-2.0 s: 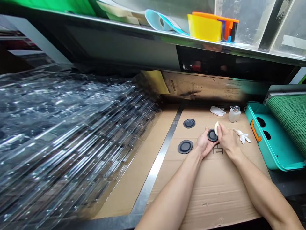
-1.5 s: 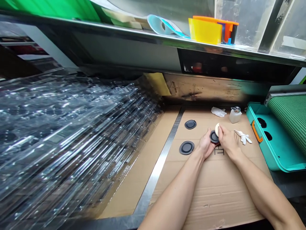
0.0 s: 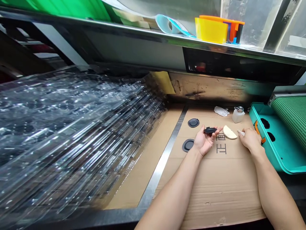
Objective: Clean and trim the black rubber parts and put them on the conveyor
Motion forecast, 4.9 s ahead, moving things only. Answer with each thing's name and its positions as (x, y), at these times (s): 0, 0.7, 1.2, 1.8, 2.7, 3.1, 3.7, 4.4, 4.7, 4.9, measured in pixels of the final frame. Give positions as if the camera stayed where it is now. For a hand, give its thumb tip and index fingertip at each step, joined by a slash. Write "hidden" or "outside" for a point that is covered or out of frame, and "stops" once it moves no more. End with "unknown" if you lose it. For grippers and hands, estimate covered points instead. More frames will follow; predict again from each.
black round rubber part: (210, 130) (219, 136) (218, 135) (218, 135) (224, 143) (224, 146) (225, 145) (225, 146) (216, 137) (213, 135)
white cloth-wrapped trimming tool: (242, 134) (246, 114) (241, 108) (235, 118) hidden hidden hidden hidden (232, 136) (234, 136)
left hand: (205, 126)/(216, 126) (214, 124)/(222, 129) (215, 123)/(223, 129) (214, 125)/(222, 128) (224, 131)/(226, 149) (225, 133)/(227, 151) (226, 132)/(227, 151) (226, 133)/(227, 151) (214, 130)/(223, 136) (211, 131)/(219, 131)
right hand: (241, 133)/(243, 133) (246, 113)/(244, 112) (245, 109)/(243, 111) (235, 117)/(234, 118) (227, 138)/(227, 142) (227, 141)/(228, 146) (226, 140)/(227, 143) (227, 140)/(228, 144) (230, 137)/(229, 140) (231, 134)/(231, 137)

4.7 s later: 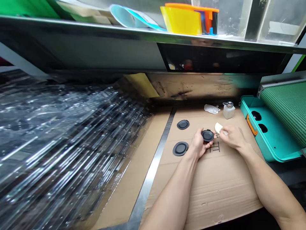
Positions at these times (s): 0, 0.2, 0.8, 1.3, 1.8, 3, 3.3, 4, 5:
black round rubber part: (207, 135) (204, 134) (210, 134) (212, 134) (208, 132) (207, 130) (201, 130) (205, 133) (215, 132)
cream half-round sponge: (219, 128) (219, 128) (219, 128) (219, 128) (219, 128) (204, 134) (216, 127) (215, 130) (215, 130)
white cloth-wrapped trimming tool: (224, 133) (226, 132) (216, 134) (217, 131) (220, 129) (239, 137) stops
left hand: (204, 128)/(214, 133) (202, 130)/(211, 129) (206, 129)/(214, 125) (209, 129)/(215, 127) (205, 129)/(211, 126) (202, 127)/(208, 125) (196, 126)/(203, 123) (202, 125)/(205, 120) (223, 139)/(207, 133)
right hand: (221, 133)/(222, 136) (223, 131)/(223, 134) (214, 132)/(213, 132) (215, 132)/(214, 134) (223, 127)/(224, 130) (206, 137)/(204, 132) (215, 133)/(214, 130) (215, 135)/(214, 132) (219, 136)/(215, 129)

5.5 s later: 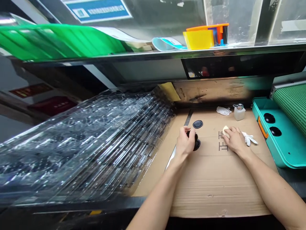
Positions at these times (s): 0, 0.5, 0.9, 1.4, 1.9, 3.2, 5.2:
black round rubber part: (192, 136) (195, 143) (195, 146) (205, 136) (207, 141) (206, 141) hidden
left hand: (194, 129)/(192, 129) (202, 148)/(198, 139) (199, 153)/(198, 140) (196, 139)/(211, 128) (198, 146)/(212, 133) (198, 145)/(213, 132) outside/(299, 89)

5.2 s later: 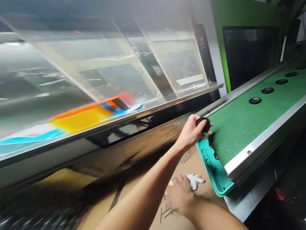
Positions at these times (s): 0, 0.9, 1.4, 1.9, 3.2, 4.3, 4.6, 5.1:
black round rubber part: (203, 125) (149, 197) (144, 206) (147, 202) (155, 201) (155, 200) (153, 201) (154, 198)
cream half-round sponge: hidden outside outside outside outside outside outside (91, 224)
left hand: (206, 121)/(202, 119) (145, 194)/(153, 188) (141, 198)/(148, 191) (141, 197)/(148, 192) (149, 196)/(155, 190) (149, 194)/(156, 187) (148, 195)/(156, 185) (146, 196)/(154, 186)

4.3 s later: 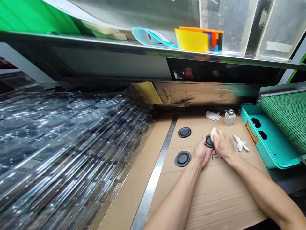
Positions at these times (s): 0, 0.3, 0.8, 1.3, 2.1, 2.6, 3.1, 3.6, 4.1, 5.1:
black round rubber part: (209, 141) (208, 141) (209, 139) (208, 139) (213, 143) (216, 147) (217, 148) (217, 148) (218, 150) (206, 142)
cream half-round sponge: (215, 134) (211, 138) (222, 130) (221, 134) stops
white cloth-wrapped trimming tool: (240, 144) (240, 144) (240, 144) (233, 132) (221, 138) (219, 140) (220, 141) (220, 140) (220, 142) hidden
left hand: (206, 134)/(212, 132) (205, 134)/(212, 131) (204, 135)/(211, 131) (203, 135)/(209, 131) (207, 133)/(219, 140) (212, 134)/(221, 149) (214, 133)/(221, 149) (213, 133)/(221, 148) (218, 135)/(222, 151) (204, 134)/(215, 139)
right hand: (213, 138)/(215, 135) (212, 139)/(215, 135) (219, 133)/(221, 130) (230, 132)/(233, 132) (222, 137)/(220, 139) (219, 141)/(221, 144) (219, 142)/(222, 146) (222, 141)/(224, 146) (221, 143)/(225, 148) unknown

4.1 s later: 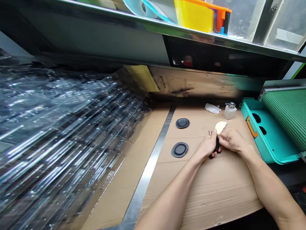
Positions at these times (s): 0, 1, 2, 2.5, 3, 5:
black round rubber part: (217, 144) (205, 136) (208, 132) (214, 133) (214, 137) hidden
cream half-round sponge: (220, 127) (220, 127) (216, 129) (225, 129) (225, 131) hidden
white cloth-wrapped trimming tool: (219, 136) hidden (247, 143) stops
left hand: (217, 129)/(221, 145) (203, 127)/(214, 133) (203, 124)/(210, 125) (221, 139)/(209, 123) (220, 139)/(212, 126) (248, 129)/(247, 125)

